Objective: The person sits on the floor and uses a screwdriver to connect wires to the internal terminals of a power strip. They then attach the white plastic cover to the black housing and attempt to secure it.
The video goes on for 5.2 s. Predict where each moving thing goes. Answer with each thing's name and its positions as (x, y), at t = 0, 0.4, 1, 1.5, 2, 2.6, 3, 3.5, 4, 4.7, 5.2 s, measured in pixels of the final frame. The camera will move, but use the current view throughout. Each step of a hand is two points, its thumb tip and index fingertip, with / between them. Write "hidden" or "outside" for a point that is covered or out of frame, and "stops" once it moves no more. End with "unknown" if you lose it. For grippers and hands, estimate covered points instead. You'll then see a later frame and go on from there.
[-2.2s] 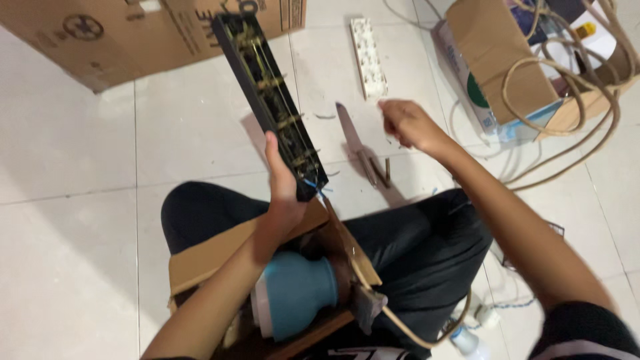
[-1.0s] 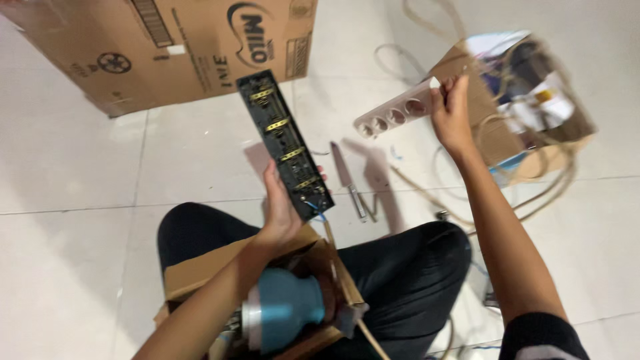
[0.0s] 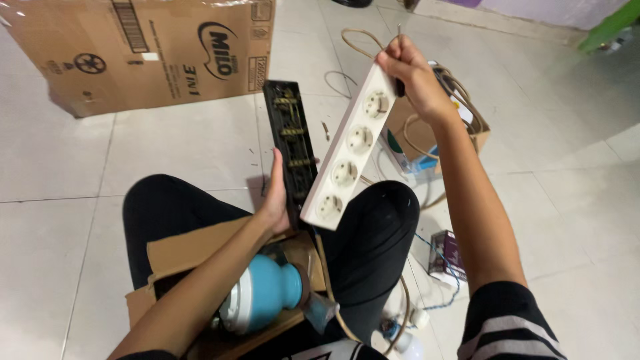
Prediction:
black power strip housing: (293, 150) (289, 141) (261, 148) (246, 149) (245, 151) (250, 149) (246, 144) (243, 144) (245, 142) (243, 149) (237, 151)
white four-socket cover: (353, 148) (337, 149) (301, 140) (283, 155) (280, 154) (278, 141) (271, 141) (266, 138) (266, 137) (265, 139) (257, 142)
black-handled screwdriver: (400, 70) (367, 70) (359, 205) (339, 245) (341, 210) (338, 198) (332, 197) (327, 195) (325, 193) (322, 185) (316, 188)
left hand: (275, 148)/(323, 159) (268, 149)/(317, 160) (277, 168)/(284, 162) (279, 176)/(286, 162) (261, 172)/(295, 157) (242, 158)/(289, 151) (243, 159)/(287, 153) (240, 156)/(285, 149) (244, 154)/(286, 151) (261, 153)/(282, 151) (247, 144)/(280, 144)
right hand: (380, 54)/(396, 58) (352, 52)/(353, 60) (358, 183)/(351, 179) (333, 227)/(326, 229) (293, 217)/(330, 202) (290, 207)/(331, 194) (283, 204)/(325, 195) (281, 203)/(320, 194) (280, 201)/(318, 192) (288, 196)/(318, 184) (292, 192)/(314, 180)

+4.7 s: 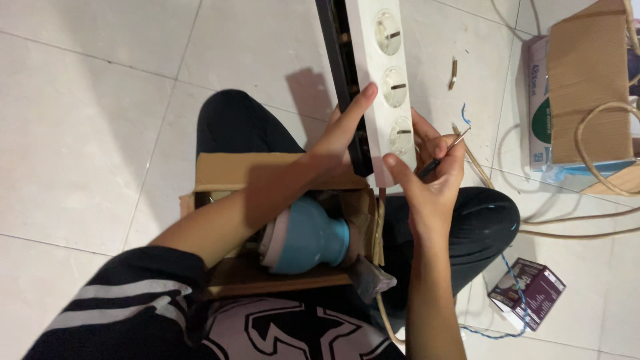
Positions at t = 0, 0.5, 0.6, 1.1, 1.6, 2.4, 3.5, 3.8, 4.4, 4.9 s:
black power strip housing: (344, 75) (337, 76) (342, 76) (355, 78) (346, 78) (349, 79) (323, 86) (326, 87) (343, 94) (365, 99)
white four-socket cover: (383, 70) (370, 70) (374, 70) (379, 72) (374, 74) (377, 75) (351, 78) (353, 79) (369, 89) (401, 97)
black-handled screwdriver: (440, 158) (424, 156) (420, 151) (414, 147) (412, 143) (415, 146) (404, 161) (399, 165) (409, 166) (443, 29)
left hand: (369, 88)/(389, 91) (355, 70)/(391, 81) (359, 74)/(386, 81) (346, 71)/(381, 83) (369, 79)/(383, 86) (360, 79)/(380, 86) (353, 77)/(375, 91) (355, 82)/(375, 89) (384, 120)/(389, 115) (394, 158)/(418, 134)
right hand: (388, 157)/(434, 154) (390, 151)/(424, 144) (370, 150)/(415, 145) (380, 136)/(411, 139) (377, 136)/(406, 138) (375, 141)/(412, 142) (398, 134)/(405, 145) (397, 141)/(388, 140) (407, 143)/(400, 148) (440, 5)/(413, 2)

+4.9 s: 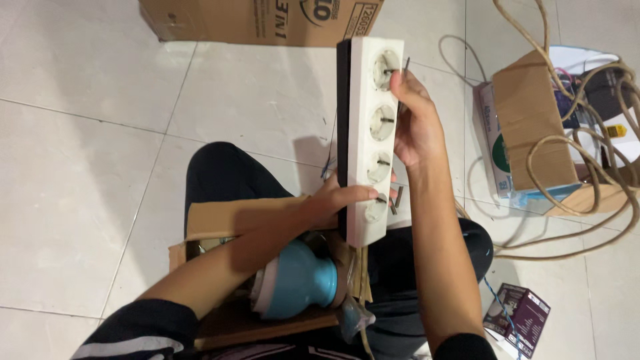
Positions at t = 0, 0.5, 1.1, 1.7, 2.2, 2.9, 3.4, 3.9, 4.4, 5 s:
black power strip housing: (343, 145) (348, 152) (340, 166) (349, 162) (341, 160) (342, 184) (351, 180) (348, 176) (356, 177) (354, 175)
white four-socket cover: (374, 143) (379, 156) (365, 167) (376, 166) (367, 167) (367, 178) (371, 171) (368, 170) (381, 171) (378, 173)
black-handled screwdriver: (403, 90) (423, 95) (424, 126) (425, 132) (424, 145) (399, 181) (399, 174) (395, 174) (402, 177) (401, 178)
left hand: (372, 196)/(391, 173) (370, 172)/(387, 170) (333, 146)/(378, 150) (368, 153)/(373, 128) (348, 146)/(365, 128) (368, 142)/(380, 141) (356, 145)/(362, 121) (368, 158)/(361, 123) (365, 150)/(363, 128) (375, 158)/(365, 124)
right hand: (398, 74)/(377, 68) (404, 91)/(409, 98) (384, 121)/(416, 129) (392, 129)/(421, 130) (380, 140)/(418, 138) (354, 186)/(396, 174) (362, 178)/(399, 170) (356, 176)/(396, 170) (372, 179)/(406, 172) (369, 178)/(405, 177)

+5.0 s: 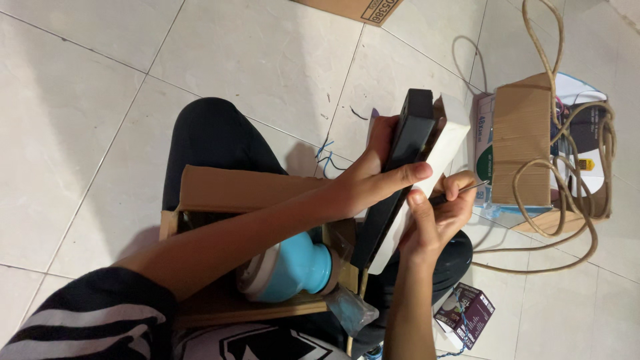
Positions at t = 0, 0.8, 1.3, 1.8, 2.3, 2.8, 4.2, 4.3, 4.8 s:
black power strip housing: (392, 180) (387, 149) (395, 156) (344, 121) (367, 198) (367, 199) (392, 167) (390, 167) (412, 156)
white four-socket cover: (422, 185) (412, 148) (412, 159) (369, 116) (372, 118) (371, 128) (373, 169) (371, 171) (382, 159)
black-handled screwdriver: (448, 196) (448, 146) (452, 146) (468, 183) (436, 218) (440, 215) (413, 261) (410, 261) (421, 241)
left hand: (428, 170)/(415, 123) (406, 132)/(388, 121) (414, 202)/(396, 132) (383, 146)/(392, 129) (375, 125)/(386, 124) (370, 131)/(382, 134) (321, 54)/(380, 72) (322, 40)/(379, 76) (365, 81)/(376, 76)
right hand: (412, 189)/(448, 194) (414, 141)/(441, 153) (425, 123)/(447, 147) (451, 166)/(456, 168) (426, 204)/(436, 214) (422, 199)/(427, 213) (384, 230)/(417, 252) (384, 231)/(413, 253) (382, 231)/(422, 236)

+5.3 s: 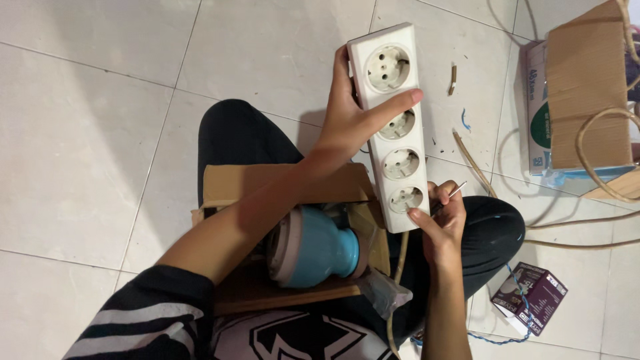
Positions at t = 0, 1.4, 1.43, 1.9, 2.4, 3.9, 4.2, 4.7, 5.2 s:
black power strip housing: (362, 125) (459, 91) (459, 92) (450, 124) (434, 147) (428, 142) (428, 143) (426, 147) (434, 140)
white four-socket cover: (393, 135) (442, 151) (443, 153) (414, 139) (404, 152) (399, 146) (399, 146) (395, 151) (405, 147)
black-handled screwdriver: (443, 202) (501, 153) (501, 155) (468, 161) (472, 146) (477, 162) (471, 171) (476, 176) hidden
left hand: (416, 97)/(374, 45) (436, 156)/(430, 95) (437, 157)/(431, 95) (435, 153)/(418, 77) (434, 159)/(429, 73) (437, 175)/(435, 71) (438, 183)/(442, 66) (433, 187)/(442, 83) (438, 158)/(416, 80)
right hand: (408, 211)/(440, 201) (448, 152)/(498, 153) (449, 154)/(499, 154) (408, 134)/(469, 143) (428, 154)/(467, 145) (421, 162)/(472, 160) (419, 171)/(462, 173) (420, 173)/(466, 178) (429, 152)/(447, 165)

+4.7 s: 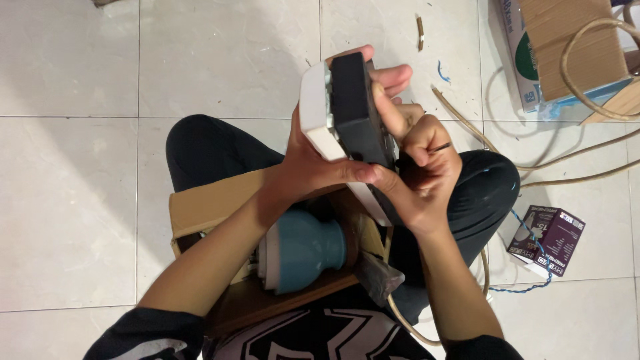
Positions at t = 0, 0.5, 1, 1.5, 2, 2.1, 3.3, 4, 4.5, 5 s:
black power strip housing: (363, 135) (379, 120) (382, 121) (399, 108) (393, 110) (393, 112) (346, 128) (352, 192) (352, 190) (383, 125)
white four-socket cover: (331, 147) (350, 135) (355, 136) (372, 136) (368, 135) (369, 138) (371, 148) (380, 216) (382, 201) (413, 139)
left hand: (376, 180)/(366, 58) (385, 140)/(343, 58) (388, 131)/(340, 53) (377, 134)/(360, 62) (348, 127)/(367, 69) (348, 125)/(366, 71) (363, 169)/(343, 87) (318, 211)/(329, 217) (336, 199)/(339, 198) (394, 181)/(331, 72)
right hand: (364, 165)/(416, 158) (377, 135)/(402, 143) (383, 131)/(402, 141) (357, 155)/(416, 147) (354, 157)/(412, 159) (355, 156)/(412, 162) (416, 128)/(406, 96) (385, 122)/(375, 111) (378, 137)/(352, 130) (422, 63)/(383, 71)

